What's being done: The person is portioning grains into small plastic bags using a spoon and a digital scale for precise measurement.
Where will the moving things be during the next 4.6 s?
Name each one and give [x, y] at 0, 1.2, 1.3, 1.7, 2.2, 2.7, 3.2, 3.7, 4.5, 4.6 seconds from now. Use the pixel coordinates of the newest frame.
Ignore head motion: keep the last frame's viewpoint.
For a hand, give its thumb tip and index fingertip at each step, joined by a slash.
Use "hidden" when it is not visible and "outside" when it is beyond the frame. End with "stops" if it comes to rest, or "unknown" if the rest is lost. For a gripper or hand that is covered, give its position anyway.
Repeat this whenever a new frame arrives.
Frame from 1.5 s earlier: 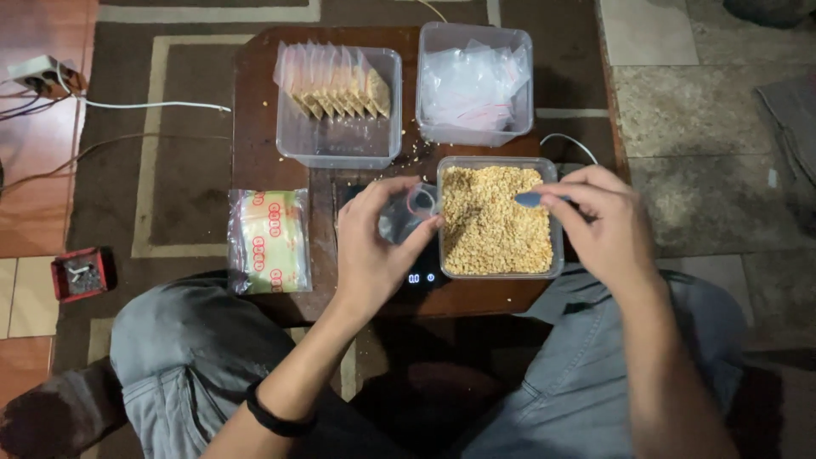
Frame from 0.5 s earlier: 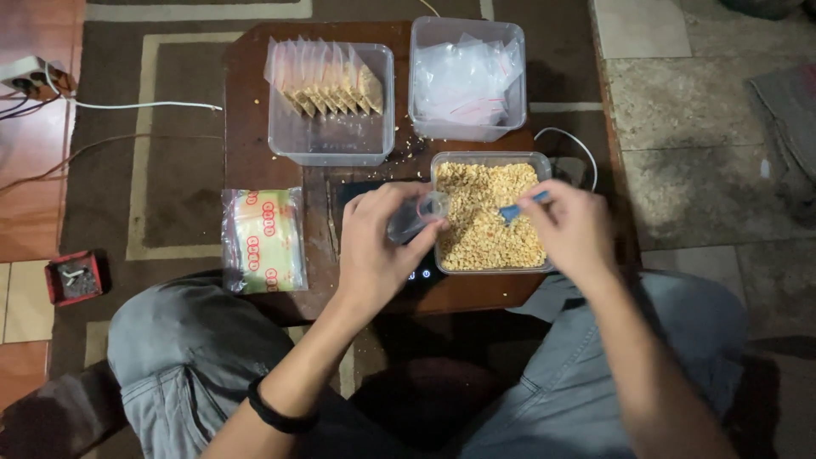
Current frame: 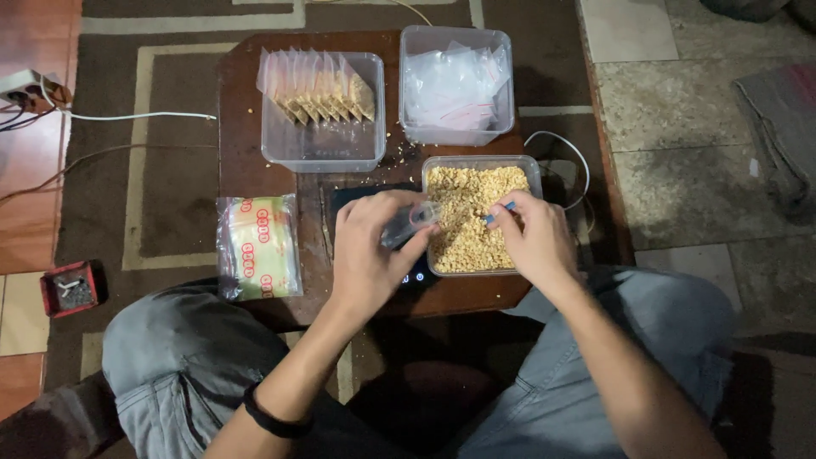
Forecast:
blue plastic spoon: [500, 213] [514, 196] [506, 199] [547, 188] [493, 226] [515, 213] [522, 205] [548, 188] [478, 202] [467, 193]
small clear zip bag: [409, 223] [464, 222] [473, 219] [459, 218] [446, 203] [454, 216] [465, 228] [465, 223] [421, 179] [419, 180]
left hand: [436, 231]/[424, 204] [478, 249]/[462, 206] [488, 241]/[472, 203] [488, 229]/[468, 191] [470, 217]/[453, 171] [474, 240]/[463, 195] [476, 253]/[469, 210] [496, 242]/[481, 195] [449, 188]/[426, 152] [452, 187]/[429, 151]
right hand: [494, 211]/[489, 219] [517, 187]/[509, 195] [505, 190]/[500, 194] [568, 168]/[561, 175] [496, 225]/[489, 226] [519, 208]/[511, 216] [533, 198]/[524, 201] [577, 173]/[558, 176] [497, 209]/[481, 201] [490, 205]/[473, 195]

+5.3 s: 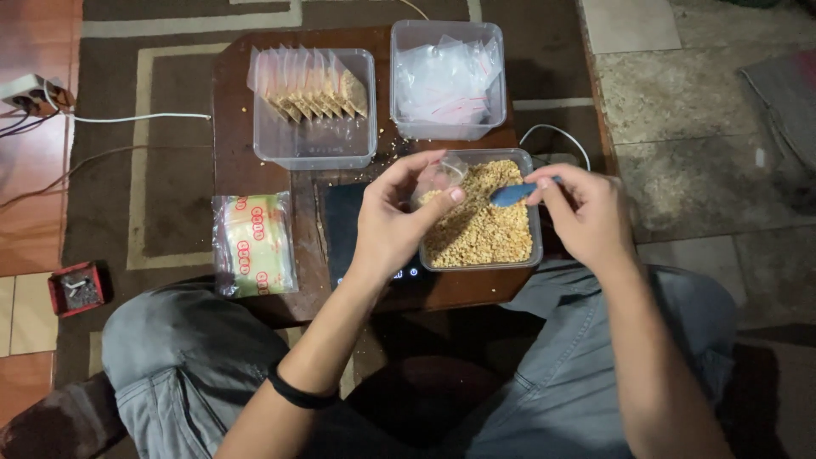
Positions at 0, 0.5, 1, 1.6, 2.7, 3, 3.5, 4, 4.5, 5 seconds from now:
blue plastic spoon: [523, 191] [496, 214] [536, 199] [515, 206] [550, 201] stops
small clear zip bag: [435, 186] [443, 189] [457, 214] [480, 218] [477, 210] [497, 207] [498, 209] [498, 217] [494, 208] [516, 222]
left hand: [470, 199]/[450, 156] [470, 205]/[452, 161] [470, 241]/[463, 196] [500, 240]/[484, 200] [493, 221]/[471, 194] [498, 249]/[479, 218] [510, 252]/[488, 237] [512, 253]/[485, 235] [510, 241]/[478, 240] [476, 244]/[502, 181]
right hand: [543, 183]/[527, 181] [499, 211]/[493, 216] [549, 192]/[535, 195] [523, 201]/[512, 196] [473, 252]/[487, 204] [485, 228]/[490, 209] [498, 213]/[501, 213] [497, 212]/[496, 215] [494, 207]/[490, 201] [504, 226]/[503, 210]

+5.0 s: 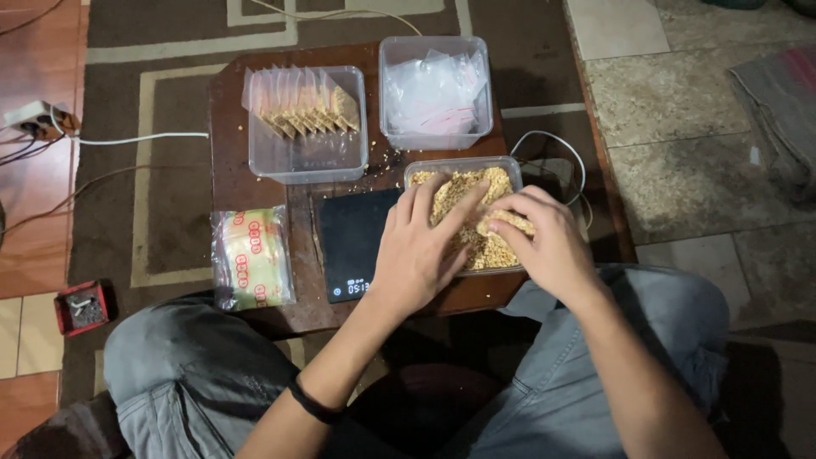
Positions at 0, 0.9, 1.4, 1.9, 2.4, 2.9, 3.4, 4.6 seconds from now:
blue plastic spoon: [534, 201] [534, 201] [534, 201] [534, 201] [534, 201] [534, 201] hidden [481, 217]
small clear zip bag: [505, 223] [478, 216] [484, 213] [480, 212] [481, 212] [475, 217] [448, 227] [352, 83]
left hand: [466, 246]/[486, 183] [457, 213]/[457, 226] [488, 240]/[460, 245] [490, 242]/[468, 256] [485, 236]/[468, 236] [479, 229]/[464, 240] [479, 237]/[463, 219] [350, 88]/[338, 94]
right hand: [494, 228]/[492, 212] [475, 218]/[470, 205] [495, 200]/[485, 194] [474, 232]/[479, 214] [480, 221]/[480, 207] [475, 225]/[476, 217] [473, 217]/[466, 212] [480, 207]/[471, 209]

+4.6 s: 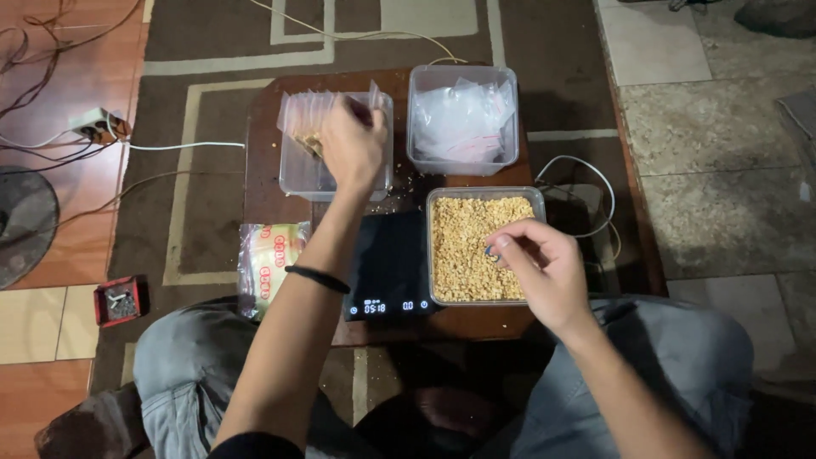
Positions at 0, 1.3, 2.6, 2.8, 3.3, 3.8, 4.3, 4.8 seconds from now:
small clear zip bag: [375, 112] [369, 124] [378, 121] [378, 122] [378, 127] stops
small clear zip bag: hidden hidden hidden hidden hidden hidden [486, 102] [428, 235]
left hand: [374, 113]/[363, 117] [350, 115]/[350, 99] [378, 129]/[366, 124] [372, 105]/[363, 82] [396, 144]/[388, 120] [373, 245]/[370, 229] [363, 250]/[359, 236] [420, 276]/[414, 273]
right hand: [495, 239]/[486, 241] [397, 142]/[375, 89] [400, 134]/[388, 89] [439, 104]/[434, 84] [452, 140]/[456, 120] [447, 148]/[472, 127] [483, 113]/[492, 81] [454, 223]/[456, 217]

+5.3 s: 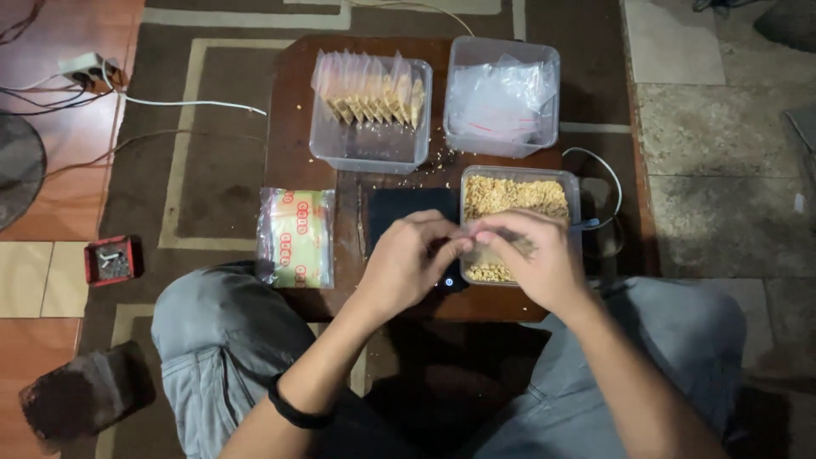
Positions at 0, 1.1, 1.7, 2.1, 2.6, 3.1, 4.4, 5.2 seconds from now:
small clear zip bag: [491, 242] [480, 231] [493, 227] [486, 209] [480, 207] [493, 231] [486, 211] [490, 207]
left hand: [468, 244]/[459, 249] [472, 226]/[468, 233] [475, 230]/[470, 235] [463, 211]/[459, 217] [464, 213]/[457, 220] [507, 262]/[487, 201] [453, 201]/[450, 171] [499, 231]/[489, 189]
right hand: [476, 236]/[473, 228] [476, 242]/[461, 244] [507, 220]/[497, 229] [502, 228]/[494, 202] [515, 204]/[507, 199] [503, 218]/[490, 203] [527, 203]/[531, 214] [616, 190]/[625, 176]

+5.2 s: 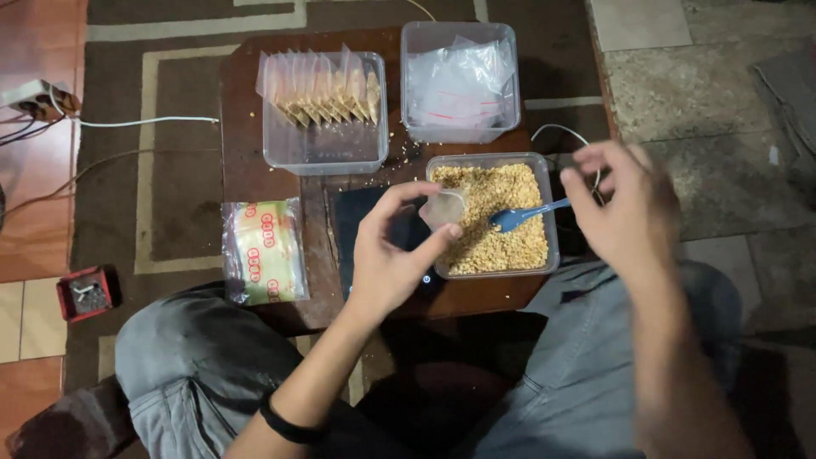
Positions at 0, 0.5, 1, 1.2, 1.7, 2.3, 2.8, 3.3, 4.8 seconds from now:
blue plastic spoon: [527, 213] [514, 220] [507, 196] [506, 197] [529, 188] [530, 195] [494, 212] [546, 200] [540, 195]
small clear zip bag: [441, 210] [434, 213] [434, 208] [438, 207] [456, 213] [463, 222] [462, 226] [457, 214] [461, 224]
left hand: [454, 234]/[439, 192] [455, 239]/[433, 192] [459, 234]/[438, 185] [460, 234]/[438, 184] [479, 232]/[460, 186] [495, 244]/[480, 194] [496, 244]/[478, 192] [478, 237]/[459, 187] [484, 250]/[470, 197]
right hand: [572, 177]/[580, 161] [513, 221]/[507, 214] [507, 195]/[502, 193] [507, 198]/[497, 196] [538, 186]/[531, 184] [548, 191]/[540, 187] [503, 201]/[492, 199] [563, 192]/[556, 186] [563, 185]/[549, 189]

